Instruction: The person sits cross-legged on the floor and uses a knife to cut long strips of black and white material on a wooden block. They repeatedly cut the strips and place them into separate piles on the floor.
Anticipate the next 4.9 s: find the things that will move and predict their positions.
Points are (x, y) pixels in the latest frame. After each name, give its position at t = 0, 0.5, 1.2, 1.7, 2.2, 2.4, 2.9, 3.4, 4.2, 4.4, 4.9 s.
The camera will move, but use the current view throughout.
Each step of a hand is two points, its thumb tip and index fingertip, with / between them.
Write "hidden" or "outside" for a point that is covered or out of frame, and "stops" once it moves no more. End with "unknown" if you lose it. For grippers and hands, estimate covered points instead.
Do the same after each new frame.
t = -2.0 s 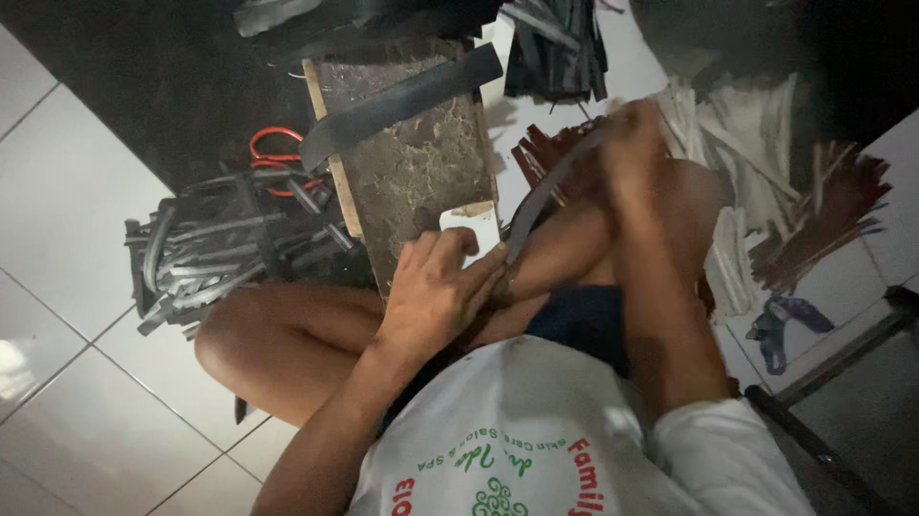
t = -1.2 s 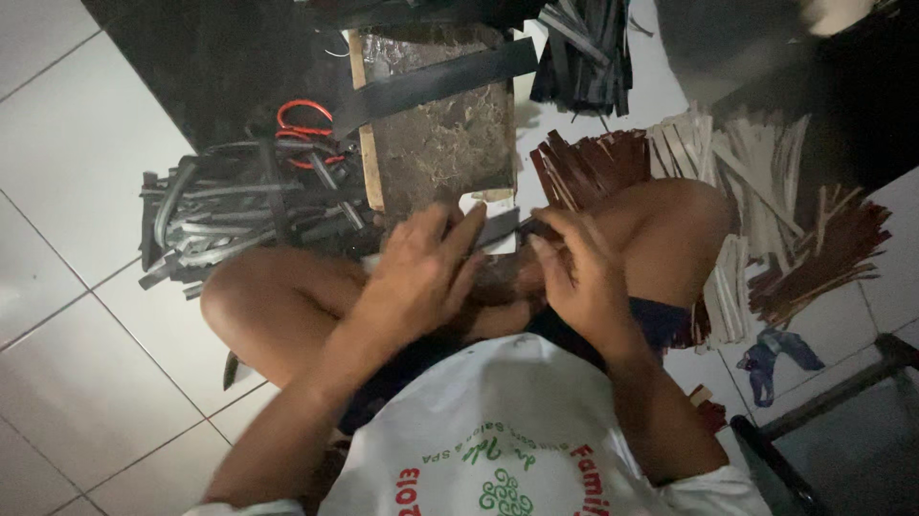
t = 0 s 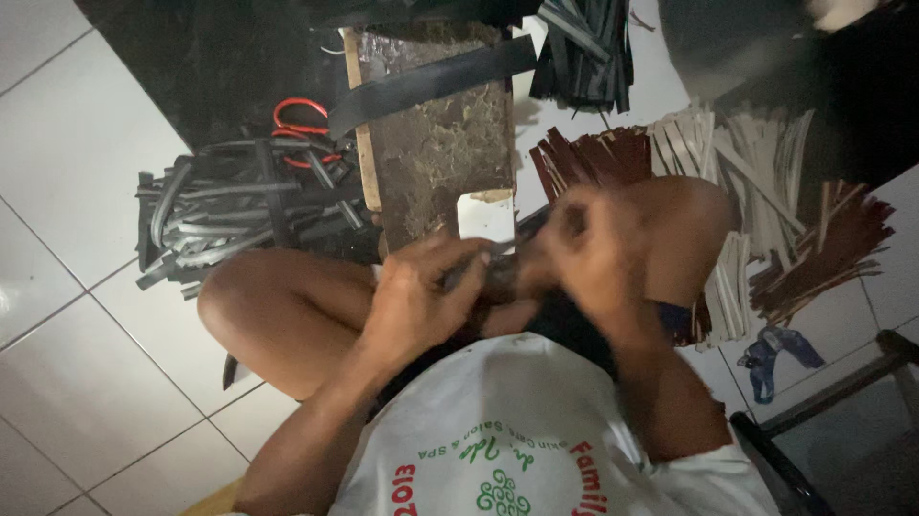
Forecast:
black strip: (462, 272) (433, 228) (433, 233) (424, 228) (426, 228) (426, 230) (426, 233) (438, 261) (454, 263) (473, 257) (505, 248)
left hand: (484, 260)/(486, 243) (471, 233)/(482, 217) (490, 231)/(489, 215) (483, 227)/(493, 209) (490, 239)/(490, 210) (494, 239)/(492, 215) (490, 246)/(491, 233) (501, 249)/(504, 231) (471, 272)/(494, 245) stops
right hand: (554, 215)/(569, 195) (543, 222)/(544, 196) (519, 229)/(520, 208) (544, 223)/(554, 185) (559, 207)/(563, 171) (526, 233)/(514, 208) (536, 234)/(511, 220) (525, 210)/(524, 217) (538, 206)/(533, 217) (543, 200)/(537, 210) (552, 189)/(544, 198)

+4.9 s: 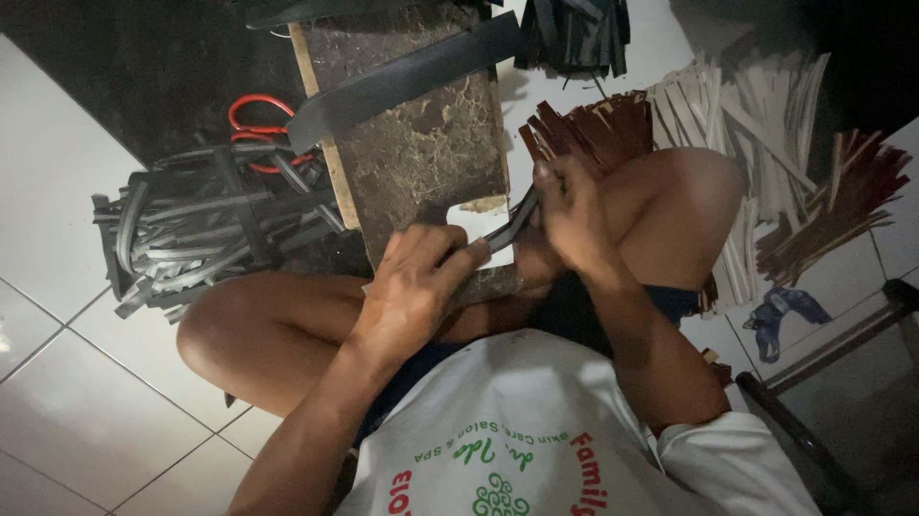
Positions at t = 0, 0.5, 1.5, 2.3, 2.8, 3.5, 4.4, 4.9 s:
black strip: (495, 241) (504, 237) (518, 225) (546, 189) (568, 62) hidden hidden hidden
black strip with grey underside: (404, 79) (404, 79) (404, 79) (404, 79) (404, 79) (393, 149) (415, 183) (415, 161)
left hand: (461, 273)/(483, 248) (462, 272)/(483, 250) (462, 276)/(485, 246) (507, 251)/(499, 231) (392, 136)/(377, 104) (325, 177)/(327, 139) (403, 207)/(401, 169) (405, 185)/(400, 142)
right hand: (542, 169)/(534, 178) (547, 161)/(545, 171) (550, 124)/(557, 134) (617, 75)/(631, 75) outside (529, 114)/(528, 86) (520, 144)/(526, 136) (516, 140)/(528, 115)

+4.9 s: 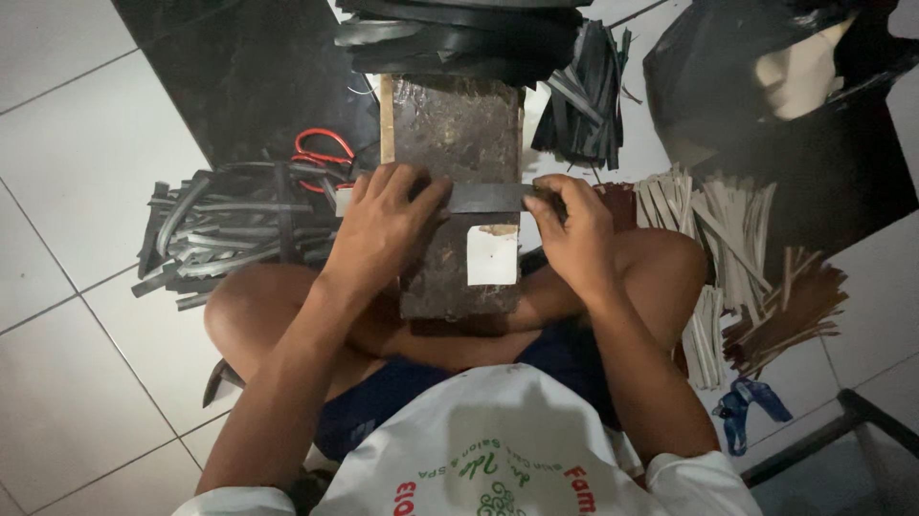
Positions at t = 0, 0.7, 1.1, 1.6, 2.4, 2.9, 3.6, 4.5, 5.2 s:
black strip with grey underside: (454, 198) (446, 173) (452, 154) (452, 123) (451, 160) stops
black strip with grey underside: hidden (508, 186) (500, 197) (601, 366) (453, 287) (428, 266) (433, 270) (446, 287) (477, 291)
left hand: (440, 217)/(444, 183) (457, 215)/(490, 161) (472, 209)/(474, 168) (435, 187)/(452, 156) (449, 286)/(453, 255) (482, 269)/(486, 251) (470, 284)/(489, 265) (501, 317)/(504, 271) (480, 299)/(503, 278)
right hand: (531, 201)/(543, 184) (574, 192)/(574, 189) (574, 213)/(572, 208) (776, 415)/(778, 392) (527, 262)/(532, 242) (518, 256)/(512, 240) (528, 269)/(513, 259) (534, 256)/(532, 263) (540, 251)/(534, 262)

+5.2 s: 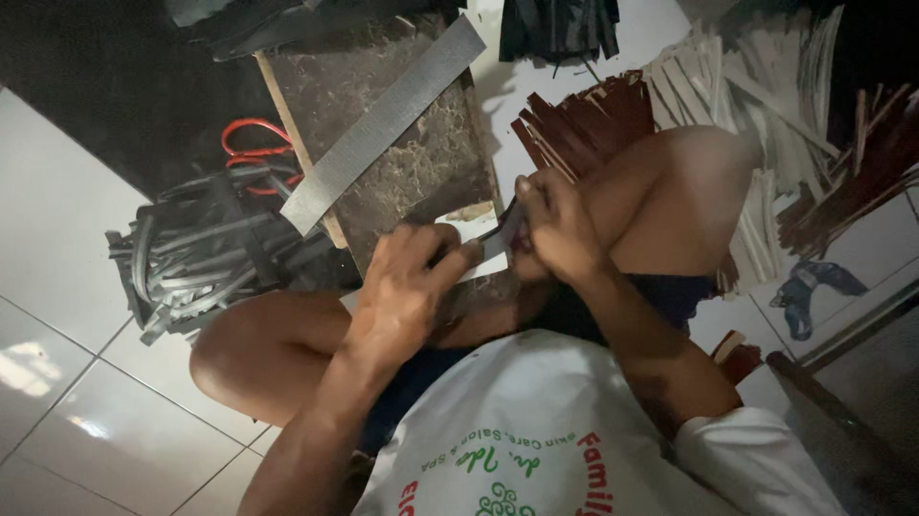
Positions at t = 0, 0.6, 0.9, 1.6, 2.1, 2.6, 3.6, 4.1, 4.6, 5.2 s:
black strip with grey underside: (457, 261) (497, 247) (503, 239) (504, 213) (569, 204) (411, 242) (399, 259) (409, 259) (418, 277) (430, 275)
left hand: (455, 282)/(474, 252) (460, 285)/(479, 251) (470, 295)/(482, 255) (475, 277)/(501, 248) (520, 245)/(515, 211) (397, 277)/(415, 215) (456, 269)/(463, 232) (469, 293)/(468, 243) (488, 295)/(475, 246) (450, 281)/(468, 249)
right hand: (522, 186)/(520, 198) (530, 161)/(530, 173) (520, 150)/(528, 158) (518, 122)/(534, 121) (791, 170)/(792, 138) (507, 262)/(509, 239) (506, 230)/(486, 219) (523, 230)/(495, 224) (508, 202)/(510, 207) (514, 193)/(514, 203)

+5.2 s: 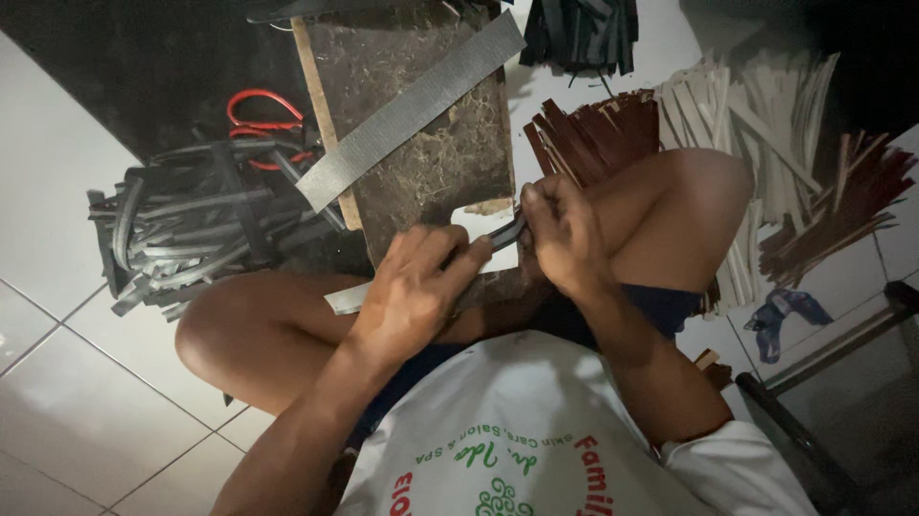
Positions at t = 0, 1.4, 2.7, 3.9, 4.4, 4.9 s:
black strip with grey underside: (411, 110) (411, 110) (411, 110) (411, 110) (410, 115) (399, 241)
black strip with grey underside: (438, 265) (509, 242) (523, 200) outside outside hidden
left hand: (462, 273)/(486, 241) (464, 276)/(492, 247) (498, 273)/(509, 243) (207, 52)/(186, 24) (325, 172)/(305, 134) (482, 243)/(481, 208)
right hand: (529, 192)/(527, 202) (536, 153)/(542, 167) (540, 96)/(555, 102) outside (516, 74)/(521, 30) (502, 229)/(500, 196)

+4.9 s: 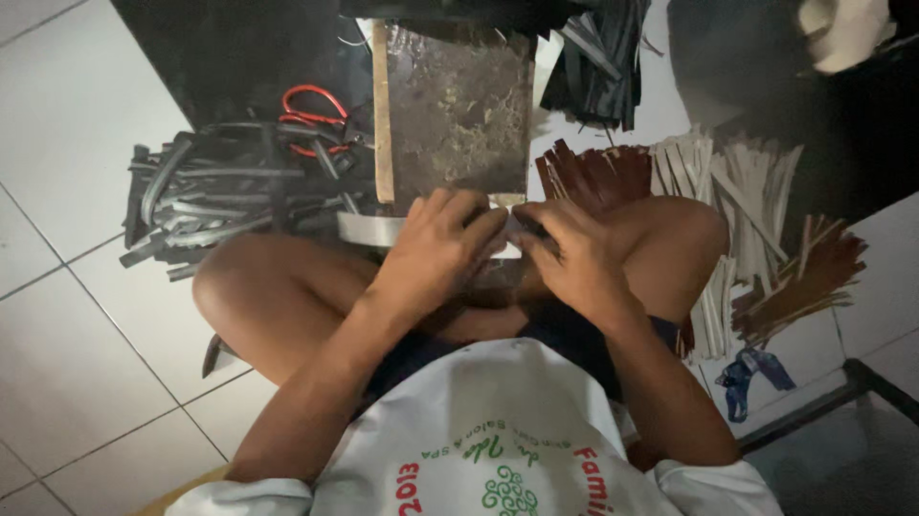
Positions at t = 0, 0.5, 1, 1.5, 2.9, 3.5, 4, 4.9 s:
black strip with grey underside: (428, 229) (436, 240) (441, 255) (449, 258) (527, 247) (619, 183) (459, 227) (445, 244)
left hand: (500, 245)/(504, 213) (492, 258)/(503, 230) (502, 265)/(517, 234) (525, 306)/(516, 238) (497, 276)/(519, 244) (548, 270)/(549, 237) (456, 250)/(482, 197) (484, 267)/(505, 238)
right hand: (519, 236)/(521, 207) (533, 232)/(519, 223) (541, 214)/(538, 210) (541, 212)/(534, 223) (547, 165)/(555, 178) (812, 192)/(810, 171) (539, 250)/(544, 236) (545, 240)/(526, 229)

